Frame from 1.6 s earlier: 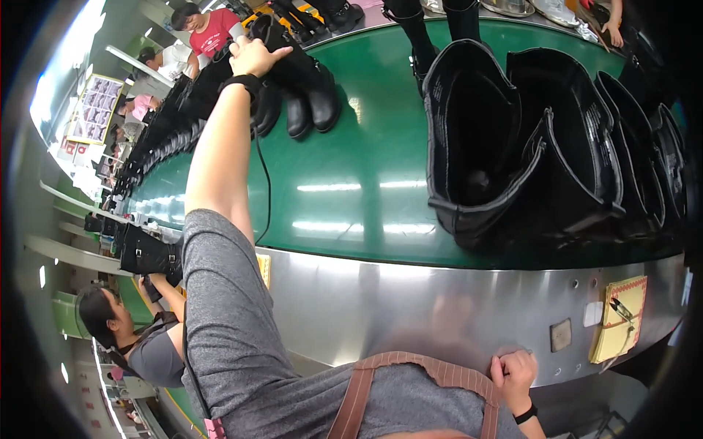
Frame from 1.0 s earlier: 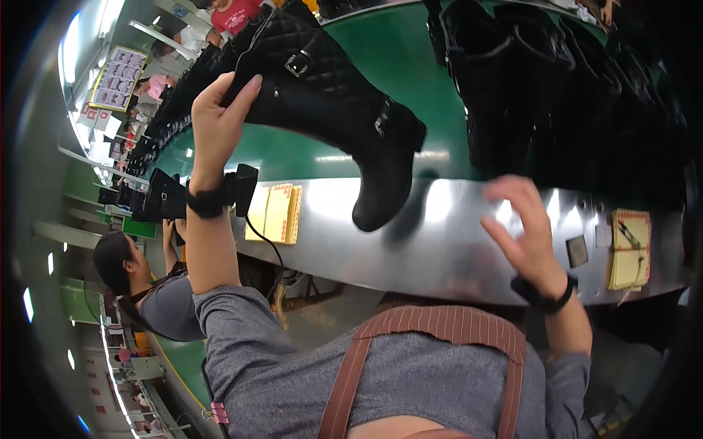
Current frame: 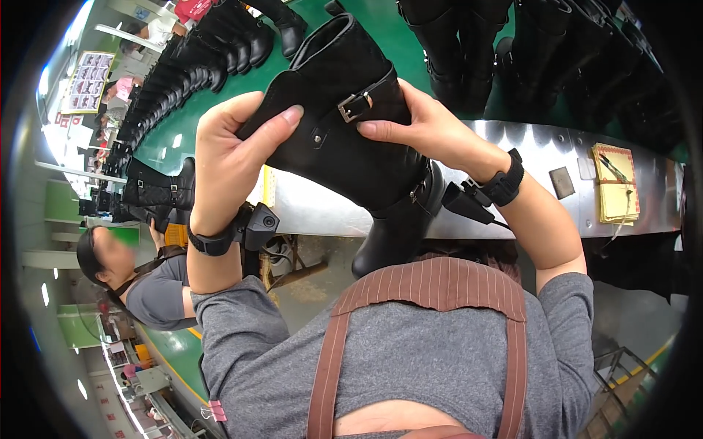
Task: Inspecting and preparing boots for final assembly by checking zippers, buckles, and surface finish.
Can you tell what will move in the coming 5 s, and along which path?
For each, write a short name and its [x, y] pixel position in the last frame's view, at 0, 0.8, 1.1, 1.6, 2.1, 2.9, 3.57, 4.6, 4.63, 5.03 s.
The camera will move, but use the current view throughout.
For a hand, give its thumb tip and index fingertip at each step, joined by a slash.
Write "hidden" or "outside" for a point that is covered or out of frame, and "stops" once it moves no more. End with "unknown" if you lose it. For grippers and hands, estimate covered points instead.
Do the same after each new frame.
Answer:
black quilted buckle boot: [354, 137] [345, 148] [296, 90] [296, 14] [288, 17] stops
pair of black buckle boots: [459, 46] [459, 46] [459, 46] [459, 46] [459, 46] [408, 29] [294, 50] [225, 57] stops
black quilted buckle boot: [535, 55] [535, 55] [535, 55] [535, 55] [535, 55] [535, 55] [535, 55] [449, 88] [449, 92] [363, 99]
left hand: [291, 119]/[291, 117] [281, 127]/[282, 129] [226, 52]/[207, 74] outside outside outside [259, 36]/[235, 35] [451, 170]/[415, 119] [441, 174]/[412, 129] [407, 145]/[401, 134]
right hand: [369, 139]/[360, 90] [396, 127]/[379, 92] [474, 166]/[470, 148] [496, 208]/[494, 200] [493, 205]/[493, 198] [490, 201]/[489, 197] [557, 110]/[571, 73] [592, 119]/[608, 91] [602, 129]/[617, 114] [557, 195]/[566, 178]

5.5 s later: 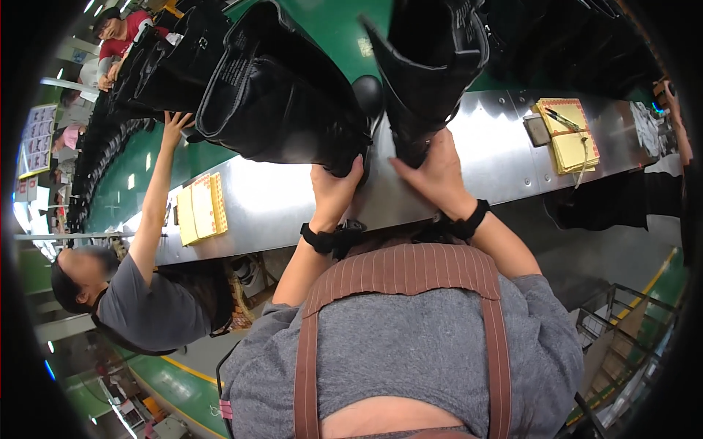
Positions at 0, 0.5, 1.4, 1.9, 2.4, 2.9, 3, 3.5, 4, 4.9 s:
black quilted buckle boot: [291, 104] [278, 119] [279, 119] [284, 114] [284, 114] [284, 114] [284, 114] [288, 141] [296, 141] [447, 157]
black quilted buckle boot: [426, 71] [542, 97] [542, 97] [542, 97] [542, 90] [528, 91] [525, 91] [494, 112] [482, 114] [593, 182]
left hand: [361, 158]/[344, 144] [351, 171]/[337, 157] [359, 174]/[350, 166] [392, 182]/[380, 192] [476, 139]/[471, 154] [414, 206]/[400, 220] [362, 215]/[341, 223] [354, 154]/[355, 137] [350, 159]/[369, 140] [348, 122]/[384, 114]
right hand: [400, 164]/[432, 106] [514, 178]/[530, 169] [297, 93]/[326, 138] [502, 181]/[533, 149] [487, 158]/[498, 141] [492, 171]/[489, 143] [494, 169]/[491, 143] [441, 151]/[437, 131] [456, 153]/[430, 139] [475, 106]/[429, 90]

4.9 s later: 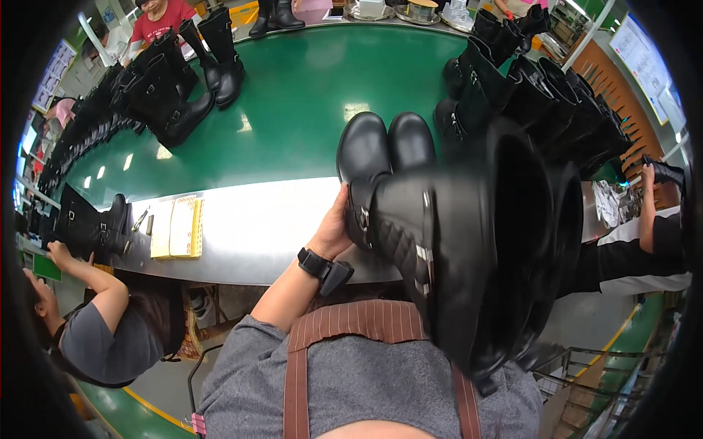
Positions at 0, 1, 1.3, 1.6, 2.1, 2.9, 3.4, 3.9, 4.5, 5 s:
black quilted buckle boot: [423, 225] [314, 121] [310, 103] [318, 110] [403, 146] [328, 158] [288, 72] [288, 36] [296, 42] [350, 9]
black quilted buckle boot: [538, 241] [385, 115] [388, 94] [388, 106] [451, 203] [373, 159] [320, 68] [321, 40] [319, 41] [325, 43]
left hand: [341, 183]/[371, 182] [288, 181]/[315, 168] [293, 193]/[316, 178] [296, 190]/[338, 178] [347, 200]/[364, 197] [399, 215]/[362, 175] [327, 94]/[318, 83] [324, 77]/[303, 69] [325, 69]/[300, 63] [444, 151]/[449, 135]
right hand: [452, 186]/[418, 169] [432, 170]/[402, 163] [427, 184]/[403, 174] [417, 197]/[381, 182] [406, 239]/[397, 207] [382, 271]/[392, 215] [427, 245]/[428, 241] [428, 258]/[429, 251] [428, 262]/[430, 256] [424, 249]/[428, 246]

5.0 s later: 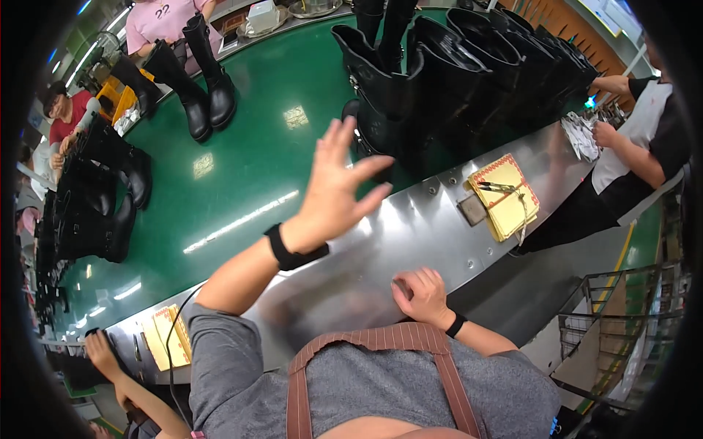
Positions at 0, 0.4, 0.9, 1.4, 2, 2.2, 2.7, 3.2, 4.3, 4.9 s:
pair of black buckle boots: [384, 27] [384, 27] [371, 17] [352, 34] [165, 131] [154, 212] [128, 247] stops
black quilted buckle boot: [379, 101] [379, 101] [379, 101] [379, 101] [379, 101] [379, 101] [379, 101] [277, 174] [258, 337] [242, 328]
black quilted buckle boot: [439, 93] [439, 93] [439, 93] [439, 93] [439, 93] [439, 93] [439, 93] [417, 108] [458, 253] [458, 253]
left hand: [381, 185]/[380, 165] [299, 72]/[296, 79] [399, 12]/outside [337, 1]/outside [115, 70]/[110, 75] [109, 172]/[99, 169] [214, 223]/[188, 218] [218, 184]/[215, 182] outside [239, 372]/outside
right hand: [399, 286]/[401, 282] [394, 286]/[397, 284] [389, 292]/[394, 290] [390, 291]/[395, 287] [394, 285]/[397, 281] [394, 286]/[398, 281] [439, 183]/[450, 156] [423, 74]/[439, 54] [293, 327]/[288, 258] [316, 295]/[302, 266]

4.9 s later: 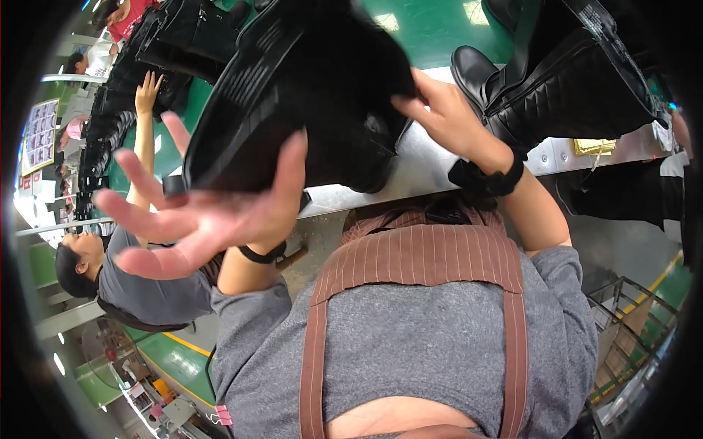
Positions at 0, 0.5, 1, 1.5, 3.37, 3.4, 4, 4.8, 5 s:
black quilted buckle boot: [308, 104] [302, 99] [287, 99] [306, 85] [263, 96] stops
black quilted buckle boot: [560, 88] [560, 88] [560, 88] [560, 88] [555, 75] [547, 72] [531, 63] stops
left hand: [288, 127]/[122, 221] [361, 154]/[355, 143] [377, 163]/[359, 137] [304, 82]/[229, 69] [390, 151]/[360, 139] [418, 139]/[398, 123] [465, 116]/[448, 110] [467, 121]/[462, 132] [491, 77]/[494, 108]
right hand: [400, 104]/[391, 73] [387, 150]/[395, 160] [368, 119]/[377, 145] [357, 115]/[363, 133] [493, 139]/[500, 116] [491, 137]/[497, 114] [487, 136]/[487, 116] stops

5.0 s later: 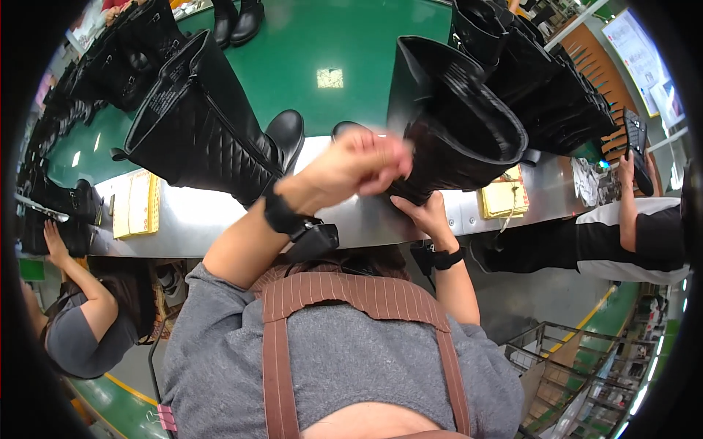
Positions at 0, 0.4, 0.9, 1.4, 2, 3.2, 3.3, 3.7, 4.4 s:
black quilted buckle boot: [209, 132] [209, 132] [209, 132] [209, 132] [203, 145] [237, 163] [232, 165] [232, 162] [204, 164]
black quilted buckle boot: [445, 132] [447, 122] [432, 142] [447, 135] [450, 139] [427, 153] [428, 155] [431, 158] [455, 162]
left hand: [403, 148]/[401, 174] [359, 119]/[372, 144] [322, 190]/[328, 209] [272, 226]/[252, 233] [273, 202]/[264, 180] [283, 181]/[308, 168] [282, 183]/[307, 169] [286, 191]/[303, 170] [307, 185]/[304, 164]
right hand: [395, 198]/[399, 182] [388, 193]/[393, 175] [396, 197]/[405, 172] [382, 197]/[395, 183] [379, 204]/[389, 185] [405, 182]/[379, 167] [405, 183]/[379, 167] [397, 193]/[372, 181] [354, 178]/[361, 156]

